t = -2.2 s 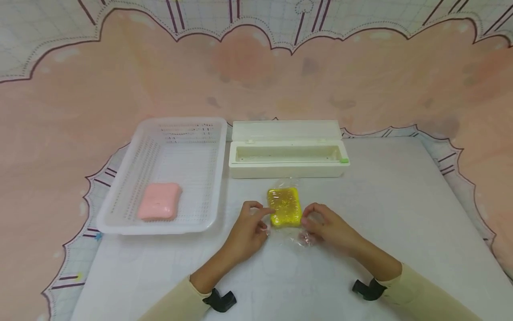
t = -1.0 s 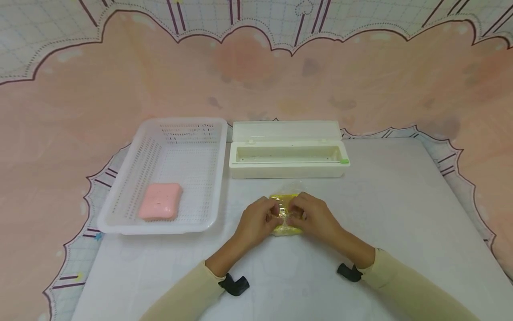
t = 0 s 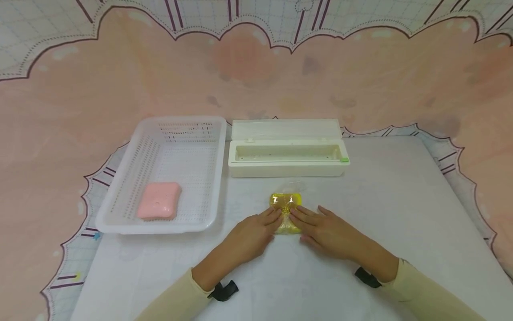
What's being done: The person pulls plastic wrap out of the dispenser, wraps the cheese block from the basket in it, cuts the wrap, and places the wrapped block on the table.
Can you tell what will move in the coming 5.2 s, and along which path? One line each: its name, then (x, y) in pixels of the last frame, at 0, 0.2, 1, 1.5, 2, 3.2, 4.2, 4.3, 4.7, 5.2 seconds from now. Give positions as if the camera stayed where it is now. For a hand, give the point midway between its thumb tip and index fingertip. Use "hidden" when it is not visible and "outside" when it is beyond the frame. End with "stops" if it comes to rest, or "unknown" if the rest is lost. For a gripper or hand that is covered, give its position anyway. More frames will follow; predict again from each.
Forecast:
left hand: (272, 227) (272, 225) (262, 208) (272, 215) (277, 209) (280, 208) (277, 240) (278, 239) (282, 224) (276, 217)
right hand: (290, 229) (290, 228) (305, 223) (309, 224) (310, 221) (294, 226) (293, 234) (293, 236) (289, 233) (284, 222)

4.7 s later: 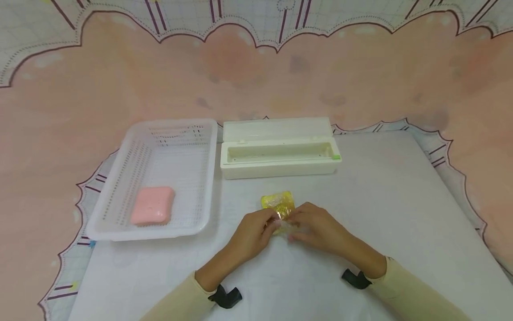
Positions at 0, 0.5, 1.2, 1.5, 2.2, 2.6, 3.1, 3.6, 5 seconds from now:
yellow cheese block in plastic wrap: (278, 210) (275, 213) (274, 213) (275, 214) (277, 228) (277, 226) (288, 224) (314, 214) (350, 189)
left hand: (275, 223) (270, 216) (269, 225) (268, 228) (269, 221) (272, 221) (278, 216) (300, 205) (339, 191)
right hand: (282, 232) (278, 221) (280, 227) (282, 226) (282, 220) (284, 210) (293, 213) (317, 199) (357, 181)

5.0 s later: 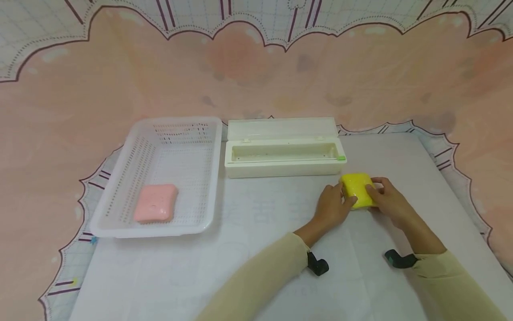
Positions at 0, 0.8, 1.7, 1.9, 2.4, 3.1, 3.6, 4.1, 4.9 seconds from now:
clear plastic wrap sheet: hidden hidden hidden hidden (274, 160) (273, 159) (275, 155) (274, 153) (284, 152)
left hand: (344, 192) (289, 210) (256, 166) (255, 155) (256, 158) (254, 157) (254, 152) (253, 153) (249, 146)
right hand: (362, 182) (368, 176) (312, 159) (295, 157) (280, 160) (281, 160) (283, 155) (285, 151) (308, 147)

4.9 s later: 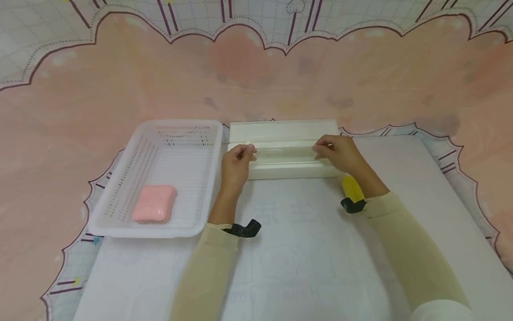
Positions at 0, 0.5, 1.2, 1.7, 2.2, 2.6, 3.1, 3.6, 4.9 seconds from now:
clear plastic wrap sheet: (285, 153) (285, 145) (286, 174) (287, 212) (286, 215) (286, 216) (287, 217) stops
left hand: (249, 147) (244, 136) (237, 177) (255, 239) (262, 252) (262, 251) (255, 246) (236, 251) (241, 245)
right hand: (308, 149) (315, 135) (330, 168) (319, 230) (311, 242) (311, 241) (317, 235) (329, 241) (319, 238)

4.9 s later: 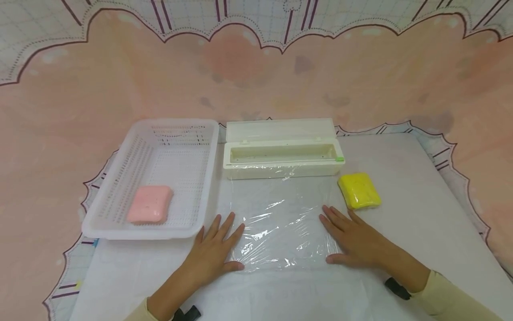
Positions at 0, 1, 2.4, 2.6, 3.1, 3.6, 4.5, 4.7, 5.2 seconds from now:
pink cheese block: (150, 204) (150, 204) (150, 205) (151, 199) (166, 190) (208, 202) (279, 221) (282, 221) (285, 223)
left hand: (238, 245) (162, 179) (150, 190) (146, 183) (146, 181) (185, 196) (256, 215) (260, 216) (264, 217)

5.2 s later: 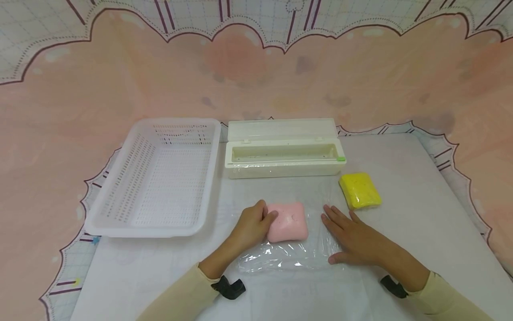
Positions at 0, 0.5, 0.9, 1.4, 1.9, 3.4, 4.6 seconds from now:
clear plastic wrap sheet: (285, 220) (285, 220) (285, 220) (285, 220) (284, 215) (285, 206) (285, 201)
left hand: (265, 216) (267, 218) (269, 223) (266, 226) (250, 271) (240, 237) (269, 228)

